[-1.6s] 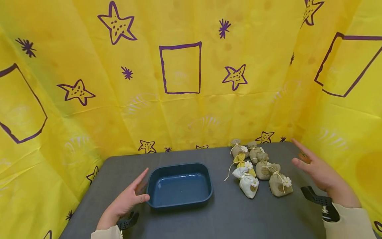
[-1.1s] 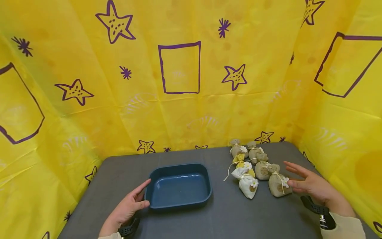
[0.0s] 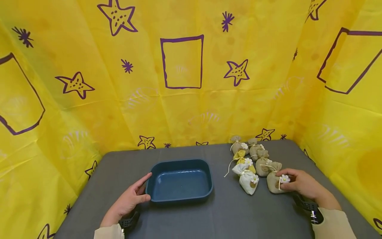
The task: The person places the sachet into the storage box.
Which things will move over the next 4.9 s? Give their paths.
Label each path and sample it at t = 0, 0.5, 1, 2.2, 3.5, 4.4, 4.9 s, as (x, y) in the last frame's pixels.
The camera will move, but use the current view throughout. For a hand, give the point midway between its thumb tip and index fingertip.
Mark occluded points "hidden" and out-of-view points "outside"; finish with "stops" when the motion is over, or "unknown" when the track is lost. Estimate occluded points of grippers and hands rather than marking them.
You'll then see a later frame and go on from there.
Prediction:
beige burlap sachet with white flower: (278, 181) (283, 171) (251, 150) (166, 165) (162, 173) stops
right hand: (278, 182) (284, 173) (253, 152) (163, 166) (161, 173) (238, 162) (257, 170)

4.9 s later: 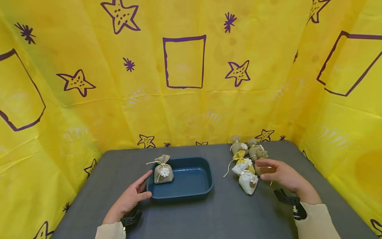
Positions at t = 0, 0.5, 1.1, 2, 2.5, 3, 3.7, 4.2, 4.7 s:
white sachet with white flower: (247, 181) (248, 181) (245, 183) (242, 184) (241, 184) (241, 183) (240, 170) (230, 166) (209, 155)
right hand: (257, 170) (251, 177) (251, 184) (242, 184) (240, 184) (241, 184) (240, 171) (231, 166) (210, 155)

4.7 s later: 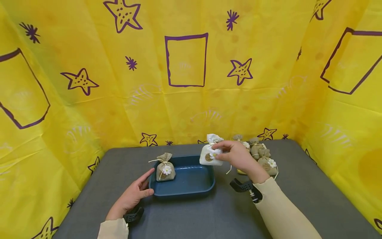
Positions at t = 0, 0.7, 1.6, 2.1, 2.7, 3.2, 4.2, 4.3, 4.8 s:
white sachet with white flower: (211, 153) (189, 158) (183, 167) stops
right hand: (212, 154) (189, 159) (182, 167) (181, 167) (185, 165) (209, 157) (281, 152) (283, 152) (279, 157)

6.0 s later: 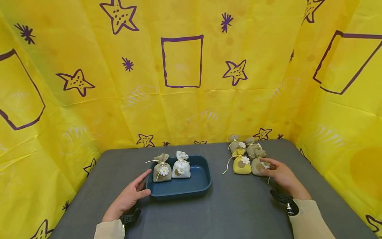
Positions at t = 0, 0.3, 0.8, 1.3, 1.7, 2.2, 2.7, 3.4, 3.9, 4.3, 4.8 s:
beige burlap sachet with white flower: (261, 165) (261, 167) (261, 170) (261, 170) (267, 168) (265, 159) (244, 155) (211, 151) (199, 158) (198, 163) (199, 165)
right hand: (259, 166) (258, 169) (259, 172) (259, 171) (267, 168) (268, 158) (246, 154) (212, 152) (199, 159) (197, 163) (198, 166)

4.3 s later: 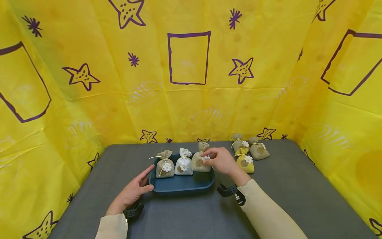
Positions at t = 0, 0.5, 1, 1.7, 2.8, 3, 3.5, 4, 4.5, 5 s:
right hand: (200, 161) (201, 164) (200, 163) (212, 160) (249, 158) (248, 160) (245, 162) (245, 166) (242, 165) (244, 163)

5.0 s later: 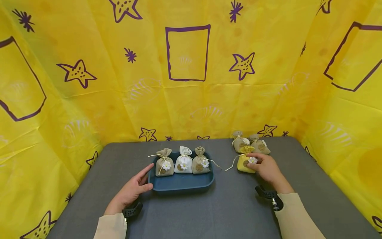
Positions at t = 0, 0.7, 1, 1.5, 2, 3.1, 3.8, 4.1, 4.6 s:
yellow sachet with white flower: (247, 162) (243, 157) (238, 156) (224, 150) (202, 153) (166, 173) (166, 178) stops
right hand: (245, 161) (241, 157) (237, 155) (223, 149) (199, 154) (160, 173) (165, 172) (182, 164) (218, 156)

